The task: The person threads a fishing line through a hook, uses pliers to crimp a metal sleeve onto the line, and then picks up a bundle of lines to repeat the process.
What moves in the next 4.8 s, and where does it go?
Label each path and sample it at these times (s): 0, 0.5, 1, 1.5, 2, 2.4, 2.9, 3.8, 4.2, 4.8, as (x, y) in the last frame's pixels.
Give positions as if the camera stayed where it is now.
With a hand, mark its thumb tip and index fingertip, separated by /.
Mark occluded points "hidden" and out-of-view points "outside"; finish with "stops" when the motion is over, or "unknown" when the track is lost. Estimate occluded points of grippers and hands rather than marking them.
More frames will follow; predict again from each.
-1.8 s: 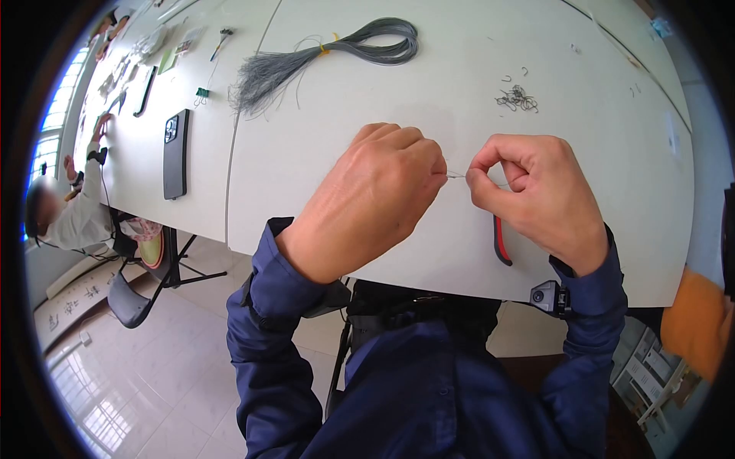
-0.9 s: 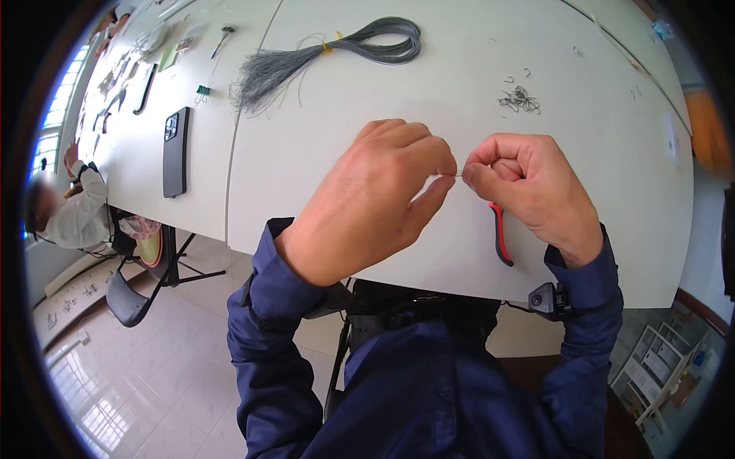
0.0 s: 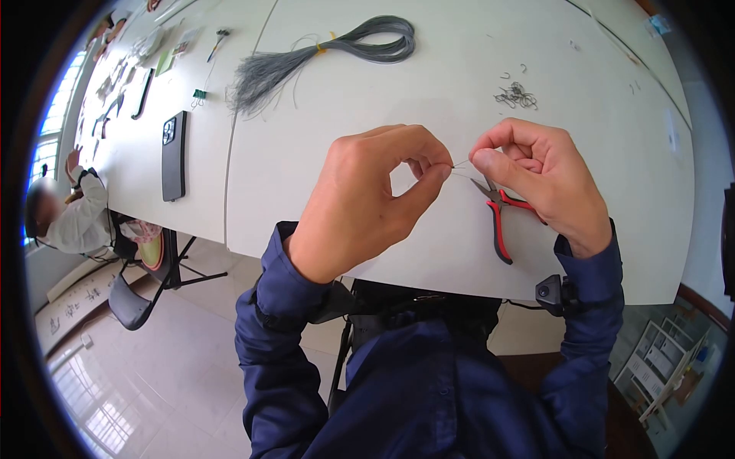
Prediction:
small metal fishing hook: (452, 168) (445, 141) (444, 138) (458, 146) (461, 150) (450, 140) (456, 159) (450, 147) (459, 165) (464, 138)
single strand of gray fishing line: (463, 164) (448, 152) (451, 149) (456, 168) (460, 169) (457, 151) (461, 174) (453, 159) (462, 175) (462, 145)
left hand: (436, 172)/(438, 165) (428, 148)/(428, 138) (427, 147)/(426, 139) (442, 154)/(443, 144) (440, 158)/(444, 145) (432, 152)/(432, 142) (435, 168)/(445, 160) (432, 157)/(437, 149) (436, 171)/(446, 163) (440, 151)/(442, 139)
right hand: (479, 157)/(475, 159) (461, 171)/(465, 162) (459, 169)/(467, 156) (463, 146)/(459, 156) (465, 144)/(460, 156) (469, 156)/(465, 156) (476, 144)/(474, 144) (467, 168)/(473, 162) (469, 147)/(467, 153) (462, 153)/(466, 149)

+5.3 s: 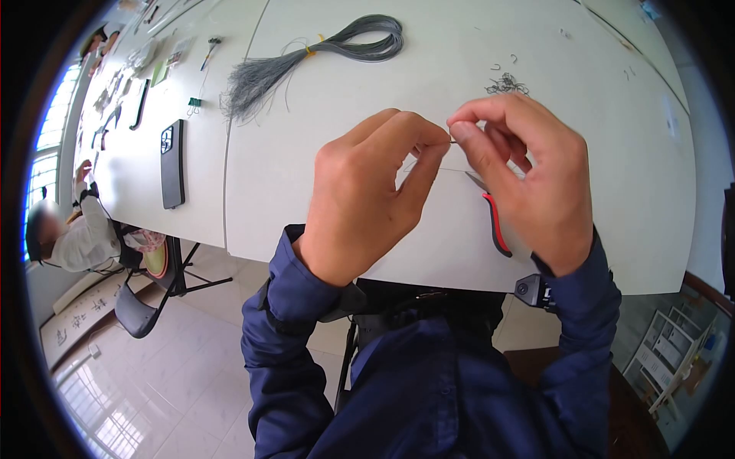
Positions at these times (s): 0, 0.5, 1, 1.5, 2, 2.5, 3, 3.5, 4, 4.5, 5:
small metal fishing hook: (452, 142) (452, 134) (464, 154) (451, 135) (462, 151) (456, 130) (456, 137) (442, 120) (451, 136) (457, 148) (456, 145)
single strand of gray fishing line: (452, 170) (449, 164) (459, 169) (447, 153) (419, 174) (458, 166) (458, 165) (440, 137) (449, 171) (460, 169) (457, 170)
left hand: (432, 149)/(434, 142) (431, 143)/(430, 134) (441, 160)/(444, 153) (433, 142)/(434, 136) (442, 158)/(443, 153) (442, 143)/(439, 132) (436, 145)/(441, 132) (426, 129)/(424, 122) (430, 140)/(429, 135) (437, 152)/(436, 144) (436, 149)/(435, 145)
right hand: (463, 132)/(467, 126) (459, 152)/(459, 151) (469, 125)/(471, 129) (464, 167)/(468, 159) (458, 142)/(452, 148) (466, 128)/(456, 138) (467, 129)/(457, 139) (451, 154)/(457, 144) (458, 142)/(460, 142) (461, 131)/(458, 130) (461, 129)/(463, 128)

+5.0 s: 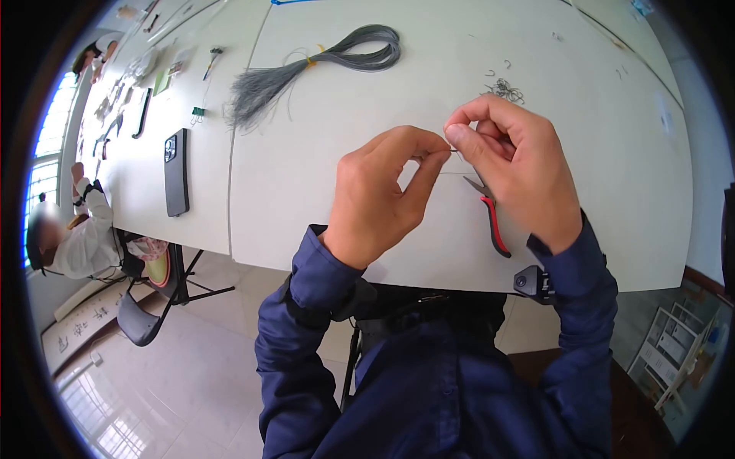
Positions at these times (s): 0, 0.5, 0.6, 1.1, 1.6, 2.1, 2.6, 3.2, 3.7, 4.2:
small metal fishing hook: (452, 150) (444, 139) (444, 148) (441, 136) (455, 159) (443, 143) (440, 138) (426, 116) (435, 114) (440, 115)
single strand of gray fishing line: (454, 173) (439, 174) (447, 175) (440, 156) (457, 174) (449, 174) (438, 178) (430, 127) (439, 122) (443, 124)
left hand: (433, 154)/(433, 151) (430, 145)/(426, 141) (435, 152)/(433, 146) (426, 142)/(424, 140) (434, 164)/(433, 162) (432, 152)/(428, 146) (426, 139)/(425, 130) (408, 114)/(422, 118) (422, 116)/(432, 121) (425, 116)/(439, 123)
right hand: (457, 134)/(459, 134) (452, 158)/(457, 155) (455, 146)/(461, 145) (452, 163)/(456, 159) (448, 138)/(446, 148) (450, 154)/(447, 160) (449, 155)/(426, 110) (440, 123)/(436, 136) (451, 117)/(448, 125) (451, 110)/(448, 120)

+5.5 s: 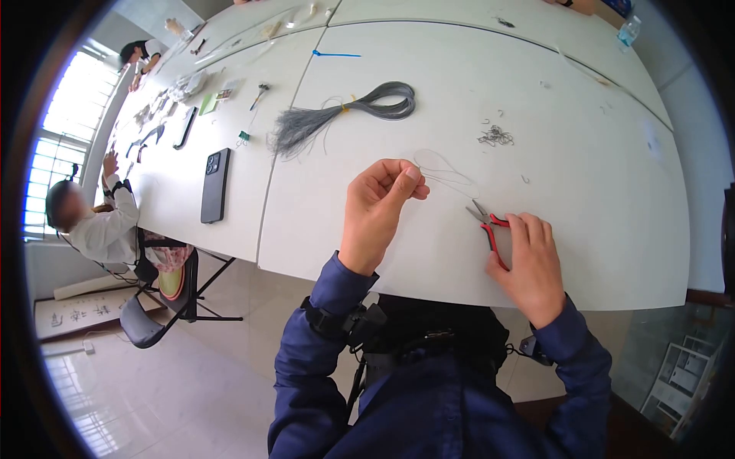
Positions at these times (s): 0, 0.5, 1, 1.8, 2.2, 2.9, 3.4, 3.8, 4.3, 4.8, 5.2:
red-handled pliers: (493, 226) (495, 222) (455, 195) (455, 195) (459, 195) (466, 196) (577, 203) (631, 227) (628, 249) (470, 213) (467, 210)
small metal fishing hook: (418, 169) (419, 172) (434, 169) (435, 170) (435, 169) (429, 172) (423, 181) (426, 187) (421, 183) (441, 189) (441, 189)
single strand of gray fishing line: (444, 170) (443, 167) (441, 158) (441, 157) (441, 156) (439, 163) (499, 173) (526, 192) (497, 205) (512, 191) (511, 191)
left hand: (414, 167)/(420, 176) (417, 171)/(417, 176) (426, 173)/(424, 168) (428, 174)/(425, 171) (428, 173)/(427, 164) (423, 171)/(421, 177) (415, 179)/(419, 191) (418, 184)/(422, 197) (413, 180)/(417, 190) (436, 192)/(433, 192) (435, 193)/(432, 193)
right hand: (498, 253)/(512, 217) (501, 239)/(505, 229) (458, 205)/(460, 216) (459, 204)/(462, 218) unknown

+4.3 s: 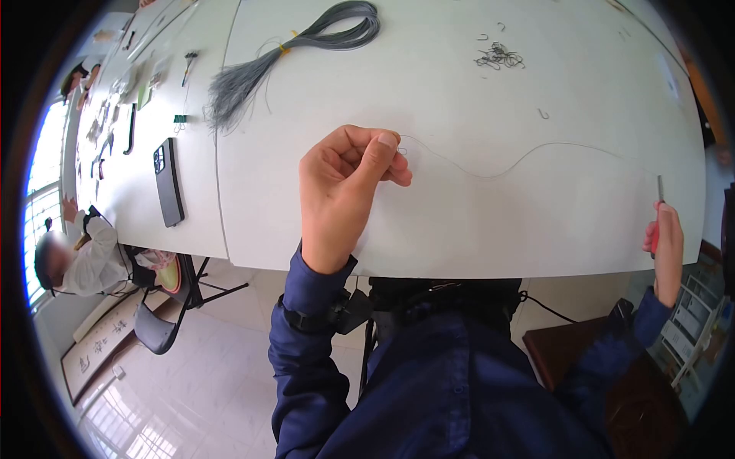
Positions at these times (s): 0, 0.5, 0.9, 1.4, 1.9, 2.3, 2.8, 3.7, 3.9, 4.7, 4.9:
red-handled pliers: (659, 212) (478, 198) (474, 191) (511, 192) (509, 152) (471, 133) (470, 188) (463, 196) (475, 176) (490, 171) (488, 177)
small metal fishing hook: (400, 137) (431, 148) (430, 145) (416, 137) (421, 137) (424, 138) (428, 138) (424, 145) (430, 136) (464, 183) (472, 195)
single strand of gray fishing line: (517, 164) (542, 150) (539, 149) (537, 147) (552, 142) (544, 142) (539, 144) (539, 145) (541, 143) (551, 142) (552, 144)
left hand: (387, 136)/(395, 148) (424, 155)/(419, 153) (423, 154)/(418, 152) (407, 137)/(411, 143) (402, 127)/(426, 135) (418, 138)/(432, 145) (417, 141)/(420, 136) (420, 145)/(418, 142) (417, 138)/(423, 138) (437, 187)/(458, 160) (441, 193)/(465, 182)
right hand: (662, 205)/(651, 209) (494, 184)/(460, 226) (485, 183)/(466, 225) (524, 185)/(503, 225) (493, 178)/(488, 163) (459, 153)/(458, 161) (481, 181)/(452, 226) (473, 188)/(462, 240) (467, 188)/(456, 211) (485, 180)/(464, 193) (488, 187)/(469, 207)

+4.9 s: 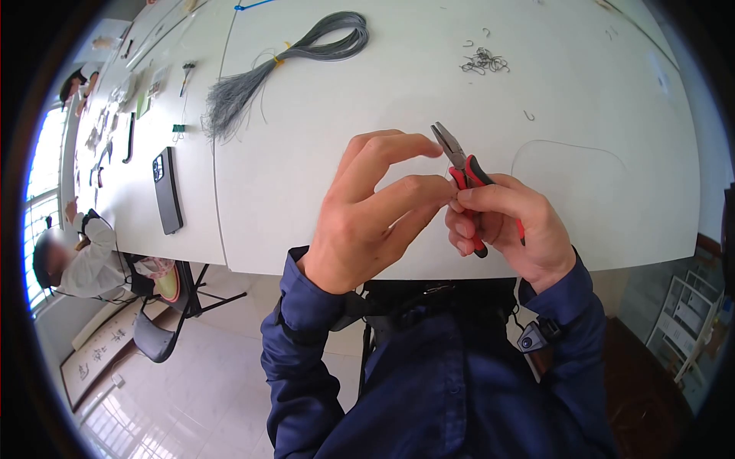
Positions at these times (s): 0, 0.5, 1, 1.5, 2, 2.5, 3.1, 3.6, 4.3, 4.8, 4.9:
red-handled pliers: (471, 177) (490, 197) (494, 198) (482, 200) (488, 193) (496, 150) (492, 135) (410, 97) (429, 102) stops
small metal fishing hook: (456, 195) (431, 168) (432, 165) (430, 168) (441, 173) (459, 189) (446, 174) (438, 177) (412, 123) (430, 107) (466, 106)
single strand of gray fishing line: (532, 142) (522, 130) (522, 130) (517, 131) (520, 129) (535, 130) (536, 130) (557, 135) (542, 141) (580, 165) (610, 168)
left hand: (427, 195)/(448, 182) (412, 174)/(416, 166) (413, 172)/(416, 165) (413, 175)/(416, 168) (419, 178)/(425, 169) (422, 185)/(434, 164) (426, 189)/(431, 179) (428, 187)/(425, 181) (394, 135)/(413, 134) (416, 115)/(426, 113) (454, 115)/(464, 115)
right hand: (470, 186)/(454, 207) (475, 210)/(483, 192) (487, 215)/(493, 197) (474, 214)/(482, 197) (473, 213)/(481, 209) (475, 173)/(471, 177) (486, 149)/(483, 153) (431, 114)/(428, 92) (444, 193)/(442, 181) (691, 251)/(674, 244) unknown

